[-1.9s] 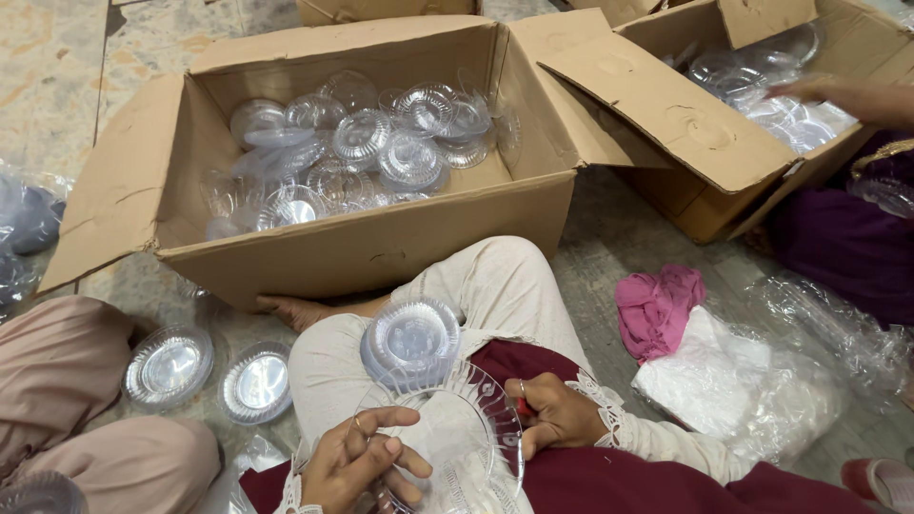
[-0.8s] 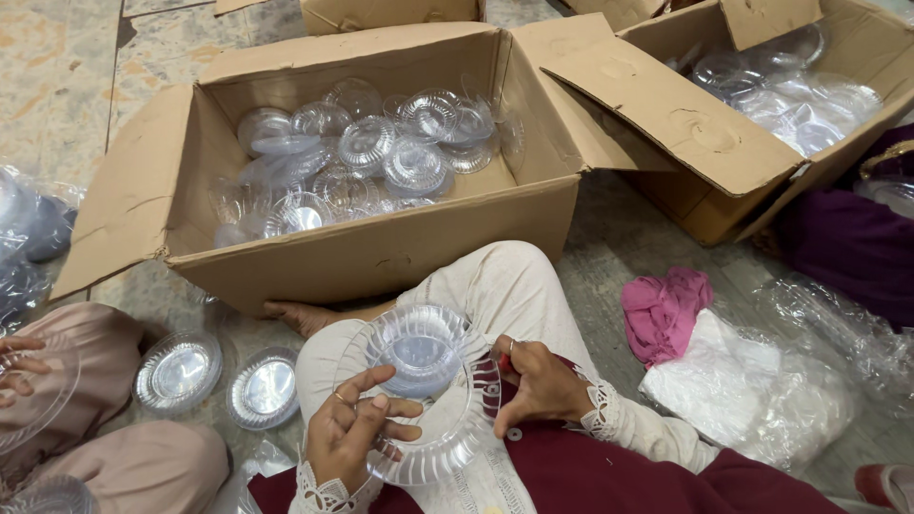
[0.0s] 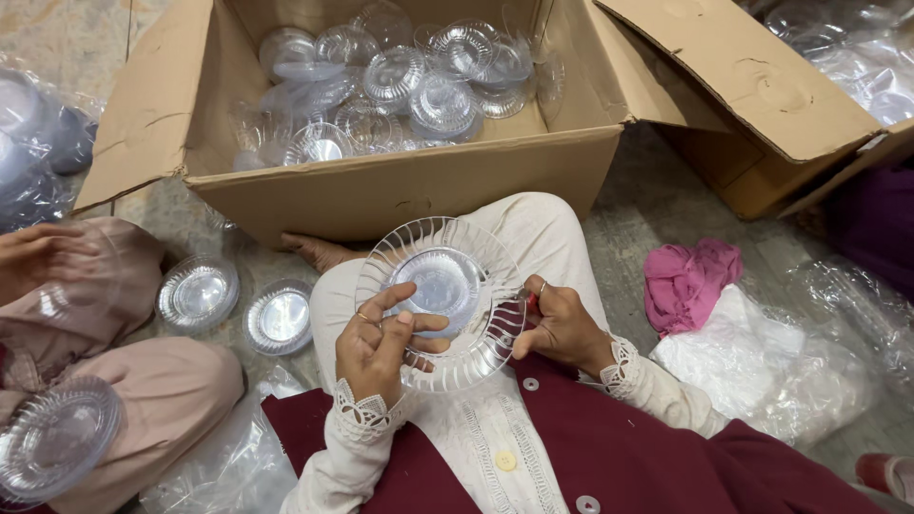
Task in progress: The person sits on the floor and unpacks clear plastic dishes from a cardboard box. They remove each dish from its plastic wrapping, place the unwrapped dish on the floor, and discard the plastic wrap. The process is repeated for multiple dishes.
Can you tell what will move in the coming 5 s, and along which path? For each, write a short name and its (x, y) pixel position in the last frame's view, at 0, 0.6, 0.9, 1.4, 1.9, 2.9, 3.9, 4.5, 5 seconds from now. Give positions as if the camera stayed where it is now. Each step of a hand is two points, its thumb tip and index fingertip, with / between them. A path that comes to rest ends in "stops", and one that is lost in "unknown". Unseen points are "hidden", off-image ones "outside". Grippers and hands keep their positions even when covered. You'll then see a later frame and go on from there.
red craft knife: (531, 303) (529, 301) (525, 298) (518, 298) (513, 295) (515, 288) (498, 282) (494, 289) (488, 288)
clear ribbed plastic plate: (441, 303) (439, 299) (435, 293) (432, 278) (428, 273) (429, 274) (413, 267) (409, 266) (408, 259)
left hand: (405, 313)/(410, 292) (404, 311)/(406, 289) (403, 310)/(403, 287) (406, 301)/(403, 279) (402, 297)/(398, 276) (414, 303)/(438, 298) (404, 298)/(432, 291) (402, 296)/(429, 286) (405, 290)/(431, 278)
right hand: (521, 358)/(528, 305) (515, 356)/(528, 307) (511, 360)/(529, 308) (496, 348)/(519, 303) (493, 341)/(516, 306) (485, 339)/(515, 293) (472, 334)/(500, 293) (465, 330)/(494, 290) (463, 321)/(488, 287)

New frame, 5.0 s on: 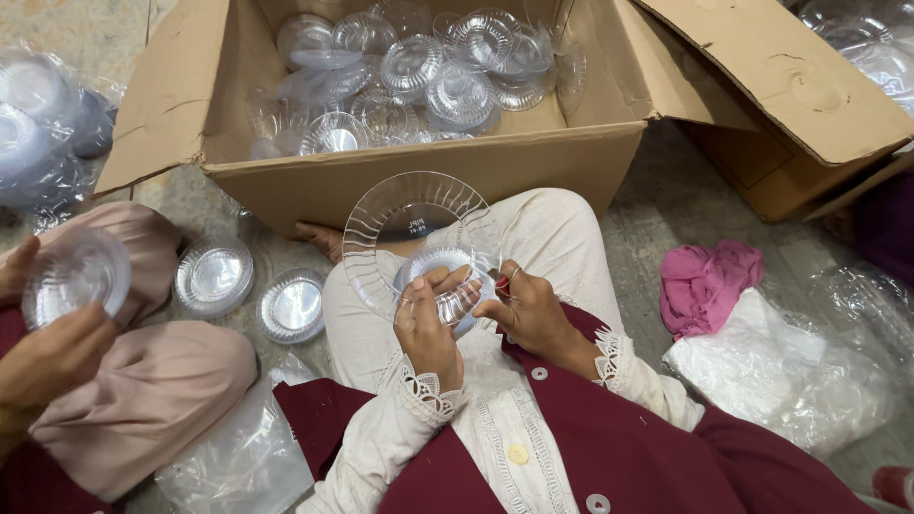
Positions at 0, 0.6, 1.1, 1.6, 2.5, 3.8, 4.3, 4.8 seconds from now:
red craft knife: (501, 284) (503, 278) (504, 275) (565, 241) (508, 281) (498, 291) (497, 283) (492, 289)
clear ribbed plastic plate: (421, 253) (423, 244) (426, 243) (416, 256) (418, 278) (409, 277) stops
left hand: (418, 283)/(444, 272) (421, 276)/(447, 262) (432, 269)/(461, 254) (403, 279)/(419, 271) (405, 299)/(419, 294) (403, 301)/(415, 294) stops
right hand: (475, 317)/(501, 284) (474, 312)/(501, 281) (480, 284)/(485, 274) (556, 242)/(535, 233) (490, 327)/(511, 289) (471, 337)/(498, 294) (467, 336)/(495, 288) (464, 330)/(490, 293)

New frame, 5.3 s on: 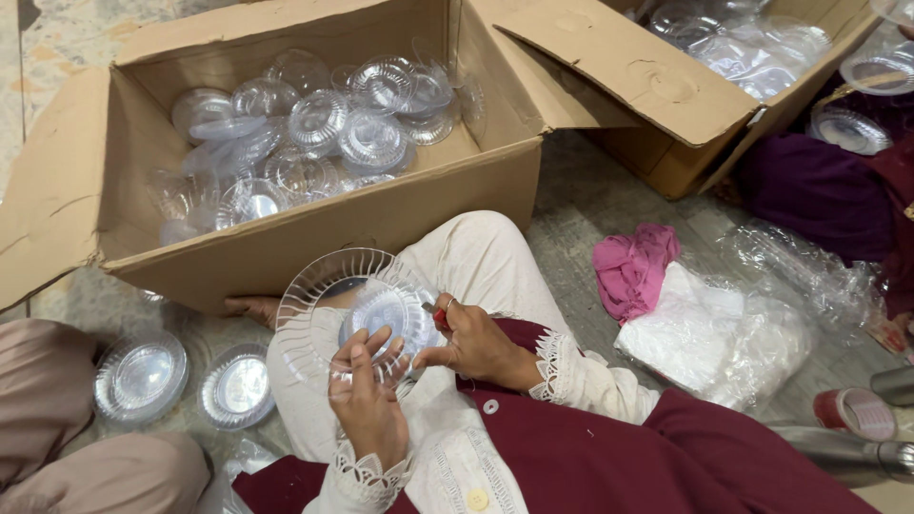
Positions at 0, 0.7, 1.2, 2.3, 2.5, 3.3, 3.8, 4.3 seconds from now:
red craft knife: (440, 318) (433, 329) (427, 332) (482, 306) (473, 309) (467, 311) (455, 309) (440, 321)
clear ribbed plastic plate: (354, 326) (352, 322) (349, 318) (387, 319) (388, 313) (378, 301) (366, 310) (354, 302)
left hand: (356, 350)/(363, 335) (357, 345)/(364, 330) (354, 343)/(360, 325) (372, 339)/(385, 326) (373, 334)/(386, 322) (377, 327)/(384, 306) (368, 335)/(373, 314) (363, 333)/(368, 308)
right hand: (419, 370)/(439, 318) (409, 362)/(432, 326) (410, 347)/(431, 336) (466, 349)/(478, 306) (461, 346)/(473, 310) (446, 348)/(467, 311) (436, 343)/(456, 316) (422, 345)/(443, 328)

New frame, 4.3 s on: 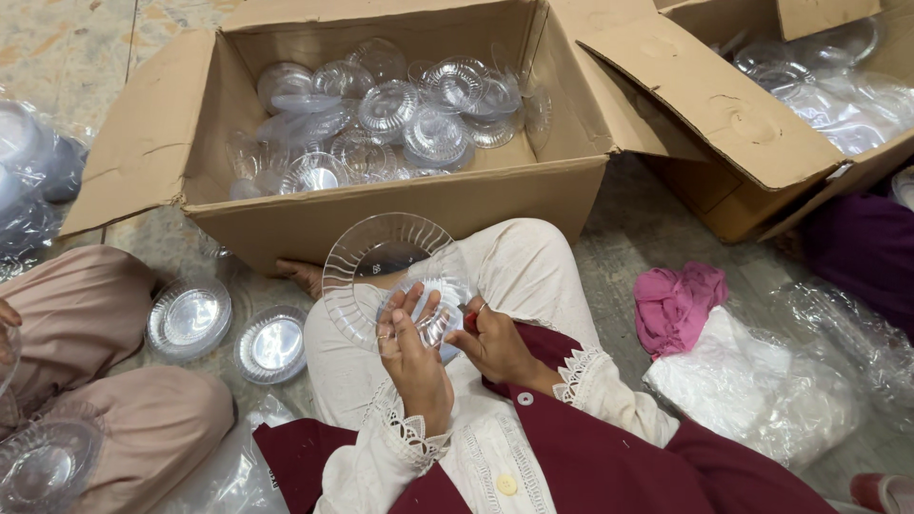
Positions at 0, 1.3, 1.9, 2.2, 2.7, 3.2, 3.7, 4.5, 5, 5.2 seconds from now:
red craft knife: (470, 320) (492, 304) (505, 314) (591, 259) (554, 277) (537, 284) (493, 288) (539, 276) (505, 288) (536, 277)
clear ribbed plastic plate: (396, 284) (410, 292) (401, 285) (281, 275) (272, 339) stops
clear ribbed plastic plate: hidden hidden (438, 314) (438, 314) (438, 314) (396, 303) (415, 312) (445, 261) (377, 258) (244, 318)
left hand: (397, 316)/(404, 294) (402, 326)/(414, 313) (389, 309)/(387, 289) (293, 307)/(271, 300) (306, 306)/(275, 307) (356, 300)/(356, 299) (351, 314)/(360, 310) (393, 318)/(396, 299) (228, 267)/(232, 251) (112, 291)/(111, 279)
right hand: (449, 340)/(472, 327) (480, 342)/(489, 302) (483, 334)/(505, 319) (563, 250)/(579, 260) (545, 235)/(556, 246) (512, 279)/(525, 289) (467, 294)/(469, 300) (510, 273)/(512, 280) (486, 289)/(486, 297) (513, 280)/(514, 289)

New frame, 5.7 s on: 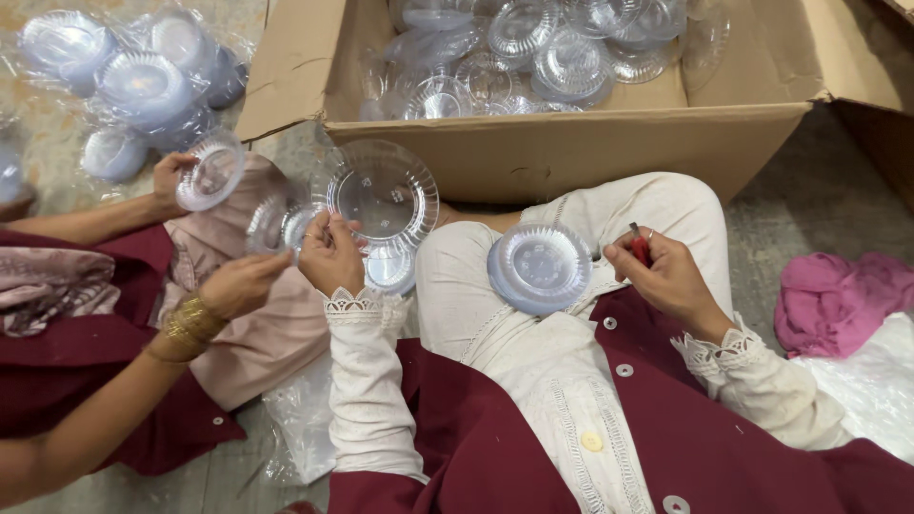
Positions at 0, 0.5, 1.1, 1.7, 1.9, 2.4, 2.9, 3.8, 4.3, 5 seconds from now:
red craft knife: (638, 248) (635, 254) (667, 258) (661, 262) (659, 259) (657, 253) (659, 252) (649, 272) (651, 272) (631, 274)
clear ribbed plastic plate: (377, 198) (371, 240) (383, 264) stops
clear ribbed plastic plate: (540, 266) (540, 266) (540, 266) (540, 266) (540, 266) (530, 239) (568, 259) (572, 227) (558, 220) (546, 237)
left hand: (339, 219)/(339, 212) (299, 200)/(291, 194) (504, 242)/(483, 222) (507, 249)/(485, 236) (503, 246)/(489, 238) (470, 220)/(466, 227) (487, 239)/(500, 236) (508, 253)/(518, 233) (509, 258)/(520, 239) (514, 269)/(512, 234)
right hand: (612, 253)/(613, 262) (612, 256)/(612, 269) (677, 211)/(638, 224) (662, 215)/(630, 222) (658, 216)/(629, 221) (632, 235)/(628, 239) (630, 248)/(628, 252) (626, 255)/(627, 259) (627, 259)/(622, 267) (600, 275)/(601, 279)

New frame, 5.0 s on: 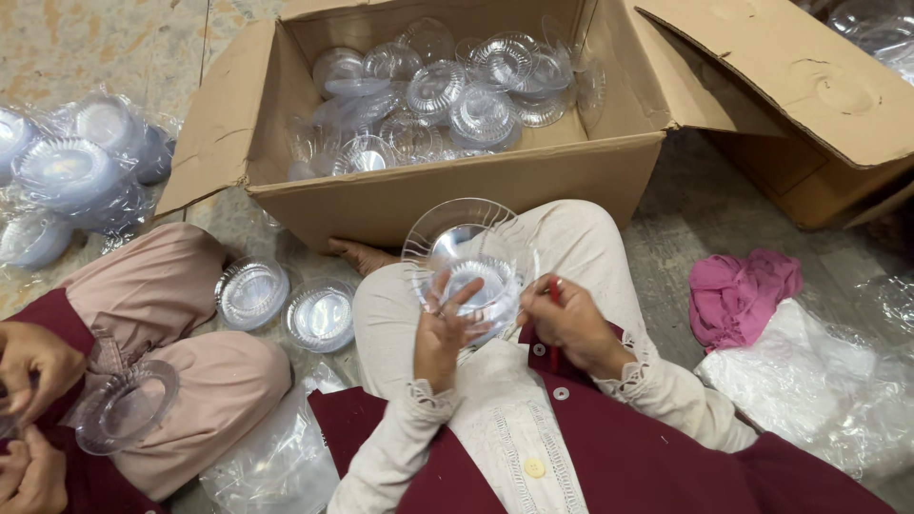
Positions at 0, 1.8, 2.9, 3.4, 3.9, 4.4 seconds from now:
red craft knife: (554, 293) (623, 278) (531, 274) (604, 263) (607, 262) (552, 295)
clear ribbed plastic plate: (468, 268) (322, 308) stops
clear ribbed plastic plate: hidden (486, 305) (456, 321) (517, 251) (509, 251) (468, 251)
left hand: (443, 302)/(443, 270) (304, 291)/(303, 292) (405, 289)/(408, 299) (404, 293)/(406, 300) (416, 295)/(411, 282) (432, 297)/(437, 282)
right hand: (527, 298)/(530, 301) (626, 247)/(605, 253) (505, 281)/(517, 287) (580, 247)/(585, 256) (579, 251)/(585, 258) (528, 287)/(533, 296)

